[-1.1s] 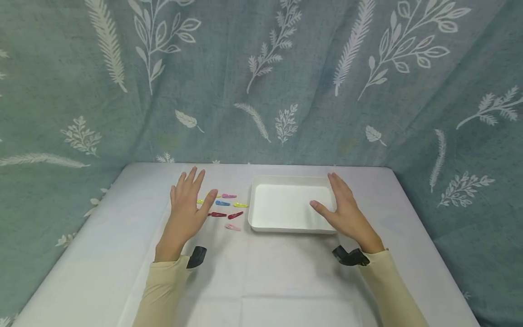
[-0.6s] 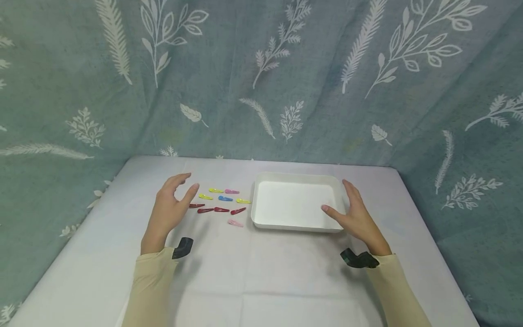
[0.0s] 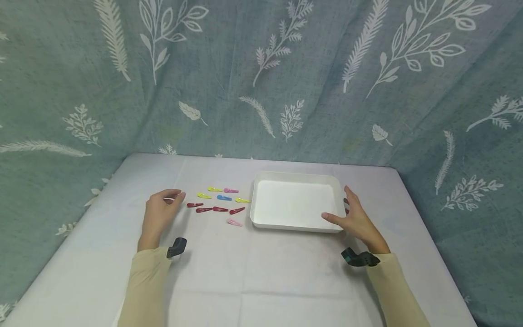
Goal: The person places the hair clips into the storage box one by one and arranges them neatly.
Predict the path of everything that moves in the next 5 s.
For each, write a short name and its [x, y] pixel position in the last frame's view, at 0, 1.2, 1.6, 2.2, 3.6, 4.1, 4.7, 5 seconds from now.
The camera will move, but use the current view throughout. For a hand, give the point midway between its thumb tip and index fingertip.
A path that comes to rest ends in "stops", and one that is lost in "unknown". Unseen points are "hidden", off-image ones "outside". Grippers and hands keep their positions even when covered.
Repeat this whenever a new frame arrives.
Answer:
dark red hair clip: [195, 205] [195, 205] [196, 205] [193, 202] [225, 182] [237, 177] [251, 172] [259, 171]
left hand: [173, 192] [177, 206] [177, 206] [175, 205] [205, 182] [218, 178] [232, 171] [240, 169]

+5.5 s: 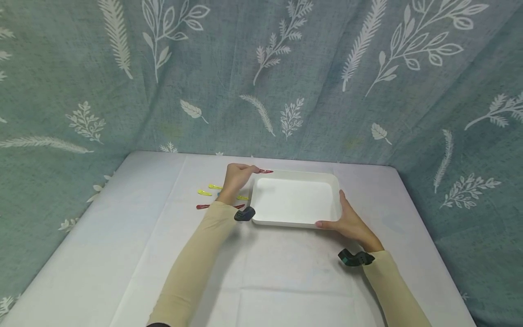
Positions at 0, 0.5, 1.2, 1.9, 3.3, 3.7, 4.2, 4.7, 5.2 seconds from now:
dark red hair clip: [266, 172] [268, 176] [270, 182] [273, 186] stops
left hand: [248, 170] [251, 174] [252, 179] [256, 183] [256, 185] [253, 180] [244, 170] [218, 170] [194, 169]

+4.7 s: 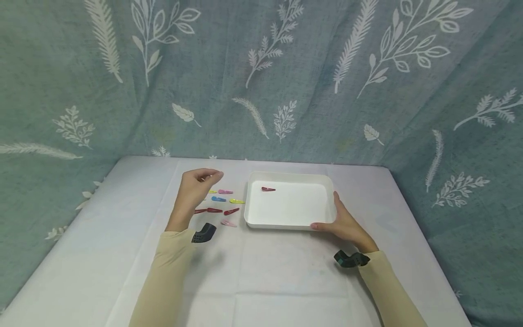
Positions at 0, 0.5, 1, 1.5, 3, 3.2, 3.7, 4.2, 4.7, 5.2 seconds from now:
yellow hair clip: [199, 197] [199, 197] [199, 197] [199, 197] [200, 198] [199, 198] [199, 200] [199, 198] [202, 195] [208, 192]
left hand: [211, 174] [187, 173] [180, 176] [178, 184] [183, 196] [183, 196] [182, 201] [181, 199] [183, 195] [190, 192]

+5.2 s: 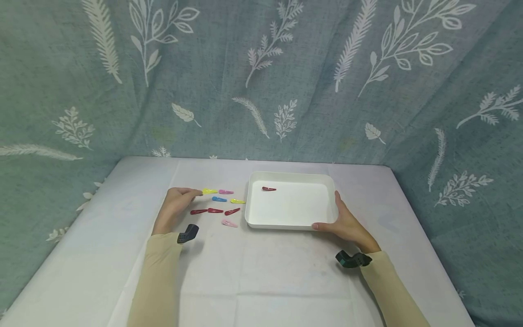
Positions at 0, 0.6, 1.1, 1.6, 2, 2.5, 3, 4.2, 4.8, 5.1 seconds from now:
yellow hair clip: [208, 193] [218, 190] [228, 186] [236, 185] [245, 184] [255, 185] [262, 188] [268, 194] stops
left hand: [190, 193] [201, 191] [212, 188] [220, 184] [228, 184] [237, 184] [244, 187] [250, 192] stops

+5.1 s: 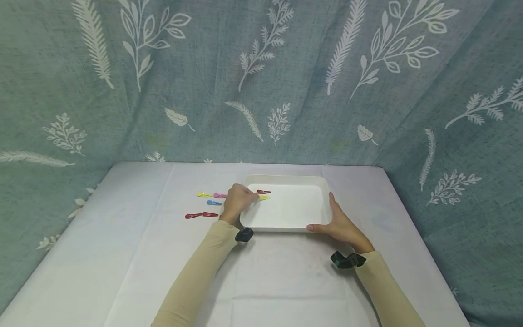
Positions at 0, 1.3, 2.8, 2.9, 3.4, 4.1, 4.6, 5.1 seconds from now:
left hand: [246, 198] [246, 198] [242, 188] [240, 186] [223, 184] [195, 177] [187, 181] [189, 188]

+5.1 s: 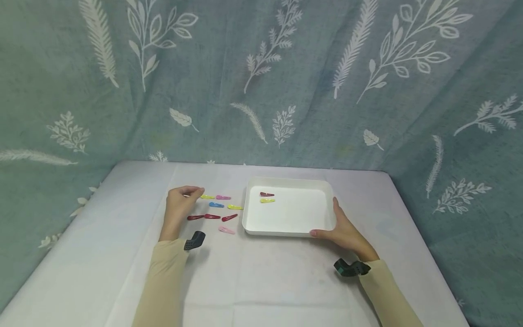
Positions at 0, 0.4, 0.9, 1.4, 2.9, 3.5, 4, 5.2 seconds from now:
blue hair clip: [217, 204] [217, 204] [217, 204] [217, 206] [221, 203] [227, 199] [237, 197] [258, 198]
left hand: [192, 189] [196, 198] [199, 202] [200, 205] [206, 200] [212, 196] [221, 193] [243, 195]

